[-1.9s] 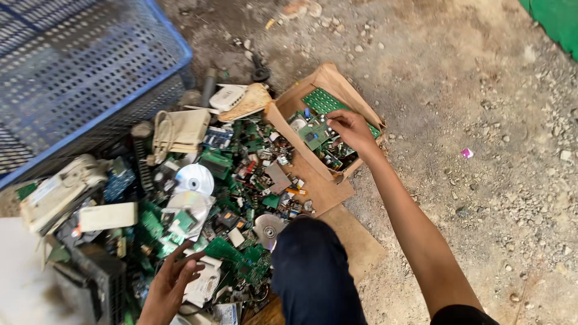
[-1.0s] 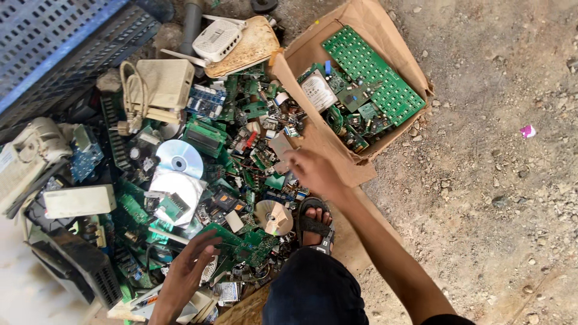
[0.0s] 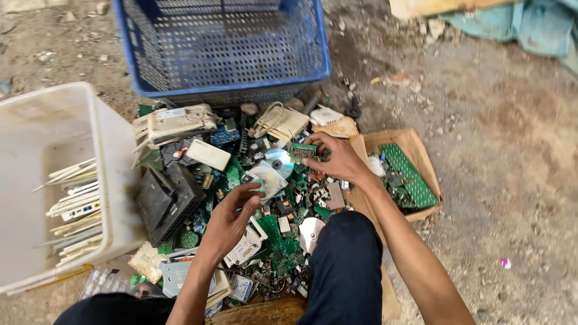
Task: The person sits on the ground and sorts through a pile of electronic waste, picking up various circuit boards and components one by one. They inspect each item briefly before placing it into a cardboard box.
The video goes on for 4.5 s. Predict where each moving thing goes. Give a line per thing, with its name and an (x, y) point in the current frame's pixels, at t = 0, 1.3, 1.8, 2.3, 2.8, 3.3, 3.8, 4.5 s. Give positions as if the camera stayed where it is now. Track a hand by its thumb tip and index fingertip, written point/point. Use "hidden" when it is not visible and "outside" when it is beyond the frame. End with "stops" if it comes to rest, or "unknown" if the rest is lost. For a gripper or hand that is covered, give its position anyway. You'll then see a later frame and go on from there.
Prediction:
green circuit board with metal ports: (303, 152) (232, 177) (231, 178) (233, 178) (230, 181) (231, 181) (229, 179) (240, 180)
left hand: (257, 197)/(260, 183) (212, 189)/(214, 175) (212, 189)/(214, 174) (211, 189)/(213, 175) (208, 189)/(212, 175) (215, 190)/(214, 176) (219, 194)/(211, 172) (224, 200)/(219, 175)
right hand: (303, 161)/(306, 142) (248, 187)/(252, 169) (247, 187)/(252, 169) (251, 186)/(254, 172) (249, 186)/(249, 173) (252, 182)/(250, 176) (248, 191)/(249, 174) (260, 179)/(251, 156)

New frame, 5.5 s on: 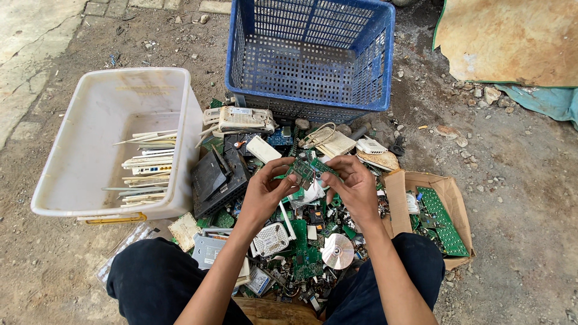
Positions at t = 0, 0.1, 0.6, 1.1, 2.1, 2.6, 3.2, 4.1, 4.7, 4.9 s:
green circuit board with metal ports: (310, 172) (310, 173) (304, 172) (381, 187) (427, 221) stops
L-shaped green circuit board with grey back: hidden hidden hidden hidden (384, 214) (384, 214) (369, 211) (312, 157) (291, 158) (295, 160)
left hand: (296, 176)/(293, 158) (297, 179)/(292, 159) (300, 181)/(293, 159) (315, 191)/(313, 169) (327, 216)/(325, 212) (322, 220)/(321, 216) (331, 207)/(330, 204) (290, 158)/(290, 153) (264, 161)/(267, 155) (263, 161)/(272, 152)
right hand: (321, 178)/(327, 166) (319, 180)/(326, 169) (309, 192)/(311, 169) (392, 199)/(399, 174) (427, 231)/(429, 222) (418, 231)/(418, 228) (370, 218)/(371, 220) (334, 154)/(329, 152) (318, 164)/(315, 157) (325, 162)/(321, 158)

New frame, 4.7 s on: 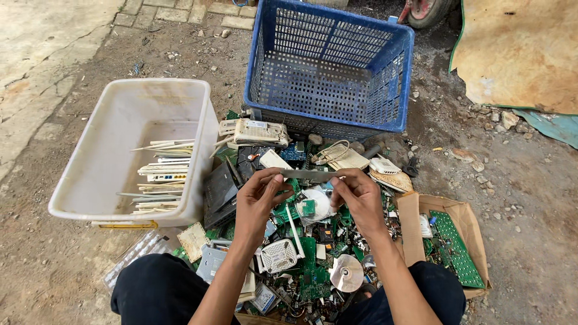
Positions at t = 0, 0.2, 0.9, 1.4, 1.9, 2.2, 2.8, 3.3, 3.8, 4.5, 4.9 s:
L-shaped green circuit board with grey back: (307, 175) (312, 177) (316, 182) (316, 185) (316, 187) (316, 187) (318, 182) (343, 180) (457, 236) (436, 247) (436, 247)
left hand: (281, 177)/(284, 170) (279, 177)/(289, 168) (294, 184)/(293, 166) (293, 183)/(292, 168) (293, 185)/(293, 172) (294, 185)/(293, 172) (291, 184)/(291, 174) (289, 182)/(294, 171) (315, 210)/(315, 209) (325, 231)/(323, 234) (331, 230)/(329, 232)
right hand: (334, 182)/(331, 175) (342, 182)/(338, 177) (343, 188)/(345, 170) (340, 191)/(337, 178) (338, 192)/(336, 180) (339, 190)/(336, 180) (344, 187)/(342, 176) (371, 182)/(371, 174) (470, 249)/(471, 248) (452, 274)/(449, 278) (378, 259)/(378, 256)

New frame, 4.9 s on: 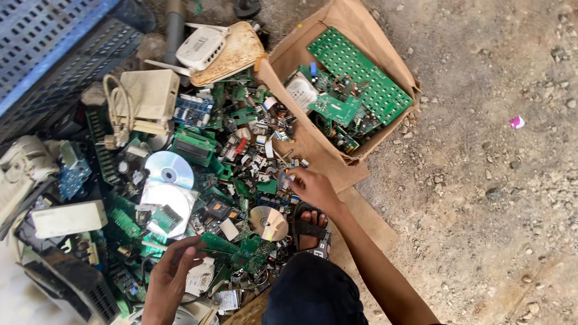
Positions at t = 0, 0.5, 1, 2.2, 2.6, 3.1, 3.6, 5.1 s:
small square green circuit board: (267, 187) (264, 188) (155, 234) outside outside outside outside (349, 130)
left hand: (192, 250)/(200, 239) (169, 281)/(181, 262) outside/(117, 324) outside outside outside outside (181, 272)/(184, 253)
right hand: (287, 181)/(285, 176) (268, 197)/(273, 181) (179, 250)/(166, 214) outside outside outside outside (354, 129)/(355, 125)

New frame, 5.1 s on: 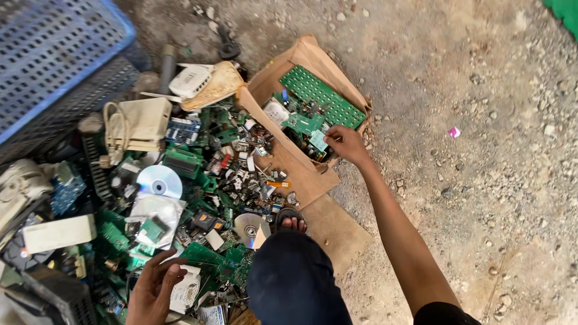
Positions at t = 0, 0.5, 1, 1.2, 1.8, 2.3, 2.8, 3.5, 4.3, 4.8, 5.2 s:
green circuit board with capacitors: hidden hidden (206, 185) (207, 189) (203, 195) (38, 318) outside outside outside outside outside
left hand: (174, 266)/(176, 253) (200, 254)/(201, 242) (182, 269)/(185, 257) (167, 282)/(174, 269) outside/(145, 303) outside outside outside outside outside outside
right hand: (323, 139)/(324, 136) (319, 156)/(318, 156) (211, 191)/(212, 190) (209, 188)/(210, 186) (207, 191)/(209, 190) (36, 299)/(25, 291) outside outside outside outside outside

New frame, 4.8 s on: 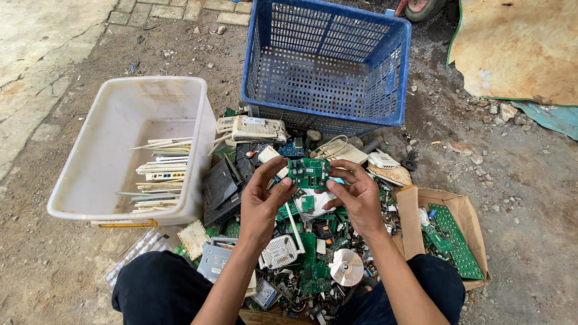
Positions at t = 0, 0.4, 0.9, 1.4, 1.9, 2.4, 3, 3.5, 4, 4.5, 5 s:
green circuit board with capacitors: (308, 173) (307, 175) (305, 175) (310, 178) (315, 184) (432, 207) (457, 225) (443, 226) stops
small component with white ribbon cable: hidden hidden hidden hidden hidden hidden (373, 208) (373, 208) (373, 208) (367, 217) (385, 242)
left hand: (289, 180)/(281, 158) (288, 181)/(283, 161) (287, 180)/(281, 161) (292, 182)/(287, 163) (298, 188)/(294, 169) (326, 214)/(328, 204) (326, 261)/(322, 258) (333, 261)/(330, 261) (338, 251)/(337, 252) (334, 248)/(335, 245) (336, 248)/(338, 243)
right hand: (329, 183)/(332, 165) (327, 186)/(330, 169) (327, 186)/(329, 169) (334, 182)/(331, 174) (338, 184)/(334, 179) (451, 203)/(446, 200) (470, 229)/(467, 228) (461, 226)/(465, 226) (374, 222)/(368, 205) (368, 220)/(370, 216) (391, 252)/(391, 243)

